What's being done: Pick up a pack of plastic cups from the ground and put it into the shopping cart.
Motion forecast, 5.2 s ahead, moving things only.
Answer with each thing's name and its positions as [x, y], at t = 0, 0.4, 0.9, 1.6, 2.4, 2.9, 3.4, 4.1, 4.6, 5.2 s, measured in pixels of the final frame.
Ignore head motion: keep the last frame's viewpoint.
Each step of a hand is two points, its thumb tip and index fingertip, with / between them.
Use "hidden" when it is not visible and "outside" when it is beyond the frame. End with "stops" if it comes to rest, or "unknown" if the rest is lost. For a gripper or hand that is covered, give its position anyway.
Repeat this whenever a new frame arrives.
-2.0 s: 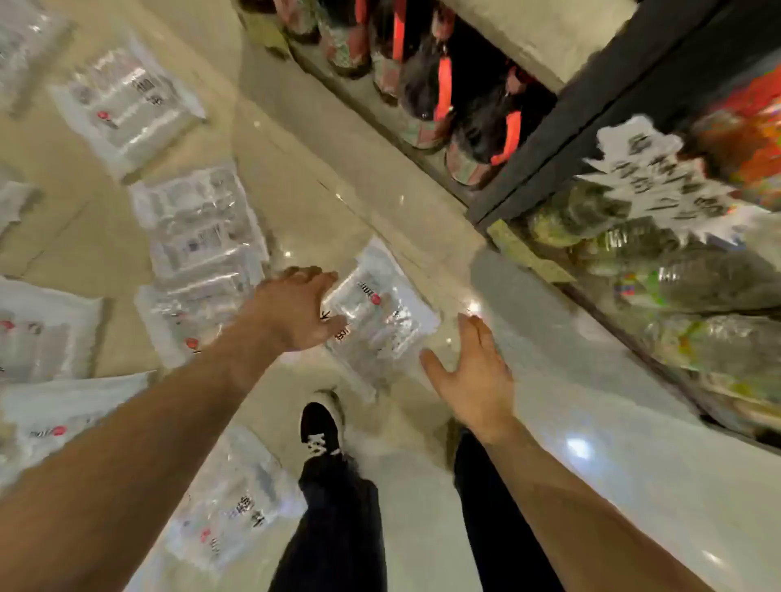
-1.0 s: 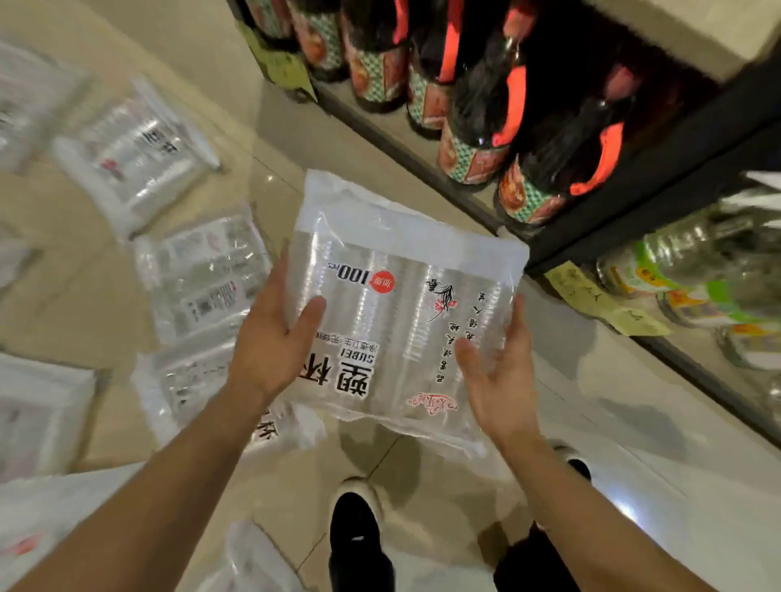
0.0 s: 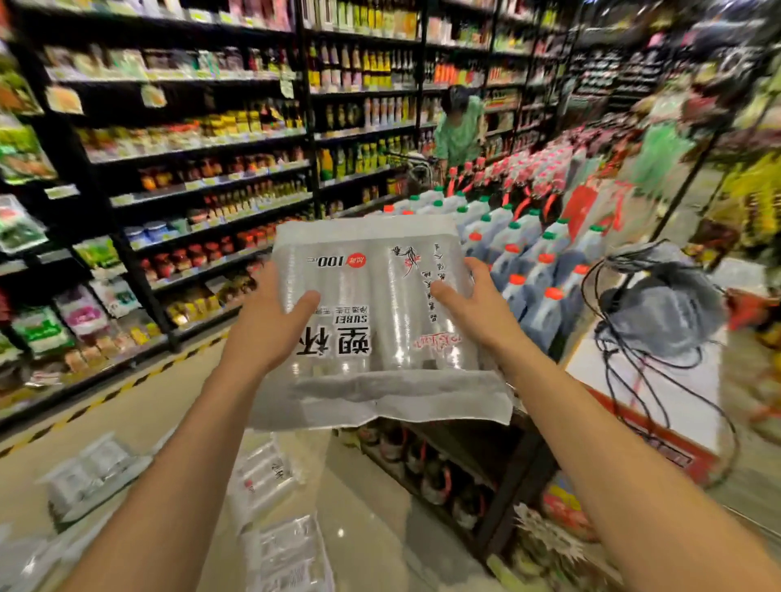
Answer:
clear pack of plastic cups: [376, 320] [637, 378] hidden hidden hidden hidden hidden hidden outside hidden
left hand: [313, 288]/[281, 255] [563, 317]/[529, 260] unknown
right hand: [430, 278]/[455, 257] [741, 359]/outside unknown

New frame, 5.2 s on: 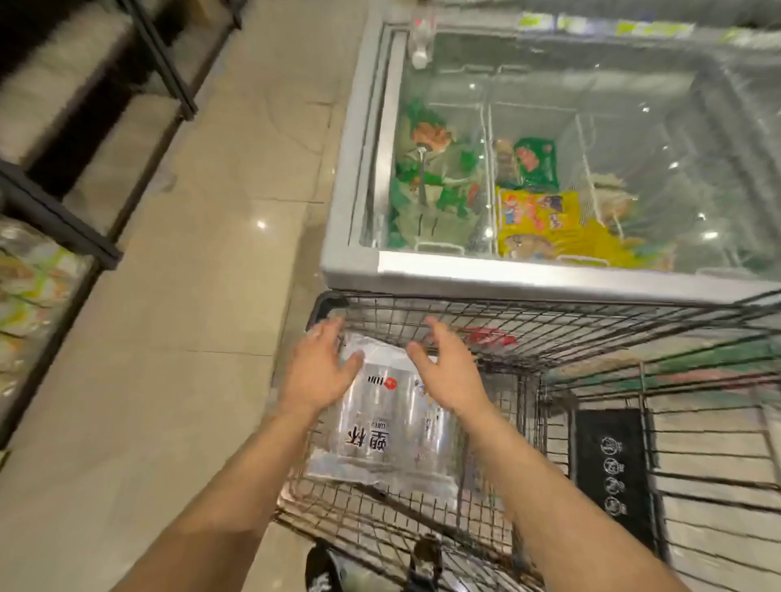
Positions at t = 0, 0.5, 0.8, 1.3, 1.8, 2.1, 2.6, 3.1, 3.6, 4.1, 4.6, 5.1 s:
left hand: [362, 350]/[343, 320] outside unknown
right hand: [408, 343]/[426, 319] outside unknown

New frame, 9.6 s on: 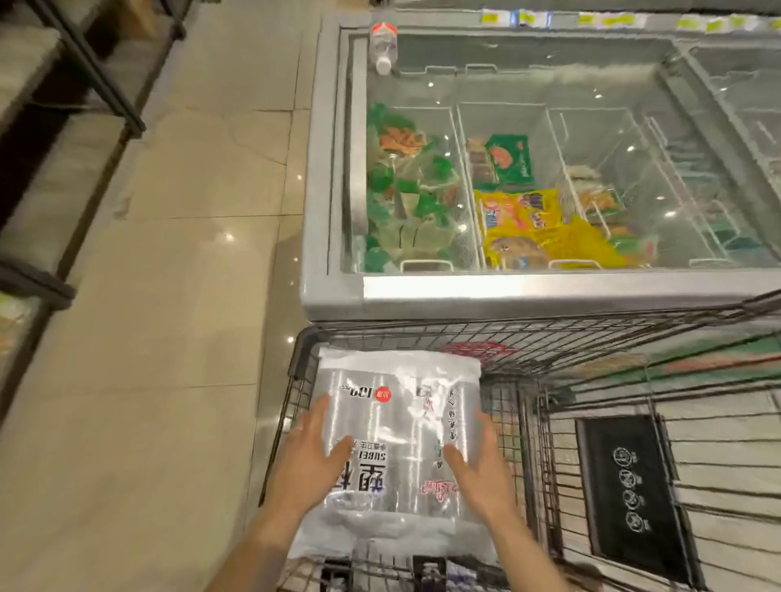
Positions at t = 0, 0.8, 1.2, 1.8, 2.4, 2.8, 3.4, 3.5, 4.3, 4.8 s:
clear pack of plastic cups: [397, 449] [392, 438] [387, 471] stops
left hand: [350, 431]/[324, 387] [359, 424]/[329, 388] [317, 374]/[279, 325] unknown
right hand: [444, 442]/[481, 405] [429, 434]/[459, 401] [383, 375]/[406, 322] unknown

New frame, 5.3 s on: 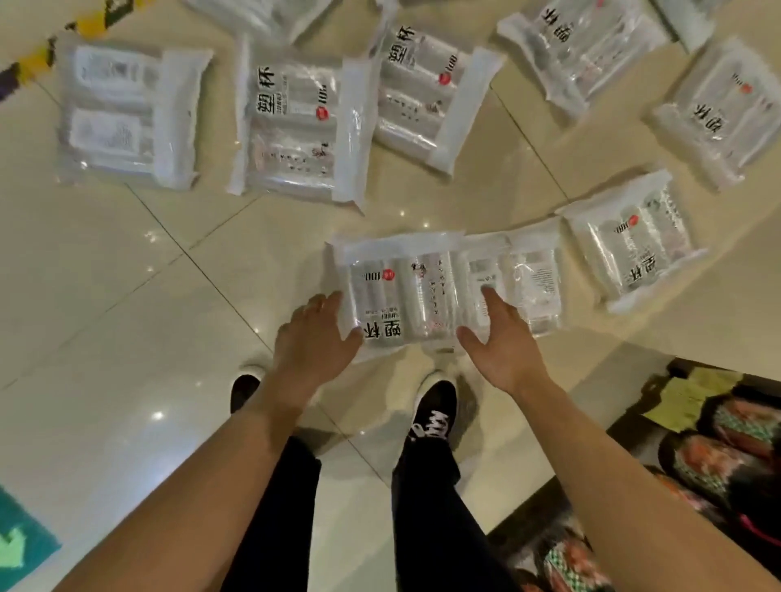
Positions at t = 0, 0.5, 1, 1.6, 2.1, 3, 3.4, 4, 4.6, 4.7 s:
clear pack of plastic cups: [398, 294] [397, 292] [401, 239] hidden hidden hidden hidden hidden hidden hidden
left hand: [358, 323]/[336, 286] [364, 298]/[336, 275] [340, 244]/[289, 201] unknown
right hand: [460, 325]/[487, 283] [435, 294]/[458, 268] [471, 239]/[511, 196] unknown

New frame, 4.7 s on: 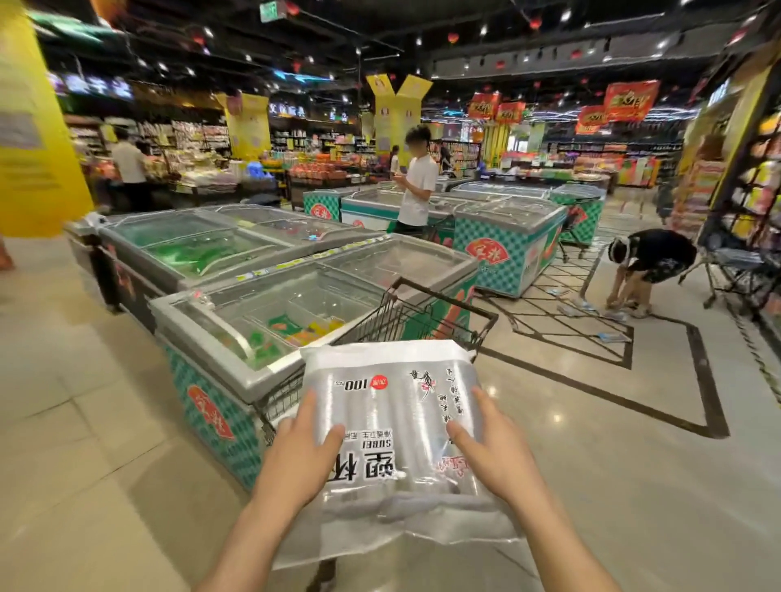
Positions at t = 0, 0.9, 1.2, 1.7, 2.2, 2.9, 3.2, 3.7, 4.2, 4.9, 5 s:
clear pack of plastic cups: [390, 442] [330, 356] [322, 379] [317, 401] [318, 378] [318, 378] hidden hidden hidden hidden hidden
left hand: [339, 420]/[320, 377] [309, 369]/[283, 360] [307, 387]/[281, 381] [304, 413]/[279, 407] [297, 370]/[276, 368] [234, 298]/[182, 297] [167, 409]/[38, 448] unknown
right hand: [451, 422]/[475, 384] [352, 352]/[359, 333] [341, 376]/[344, 358] [333, 399]/[337, 379] [324, 362]/[321, 352] [244, 284]/[223, 269] [150, 366]/[97, 338] unknown

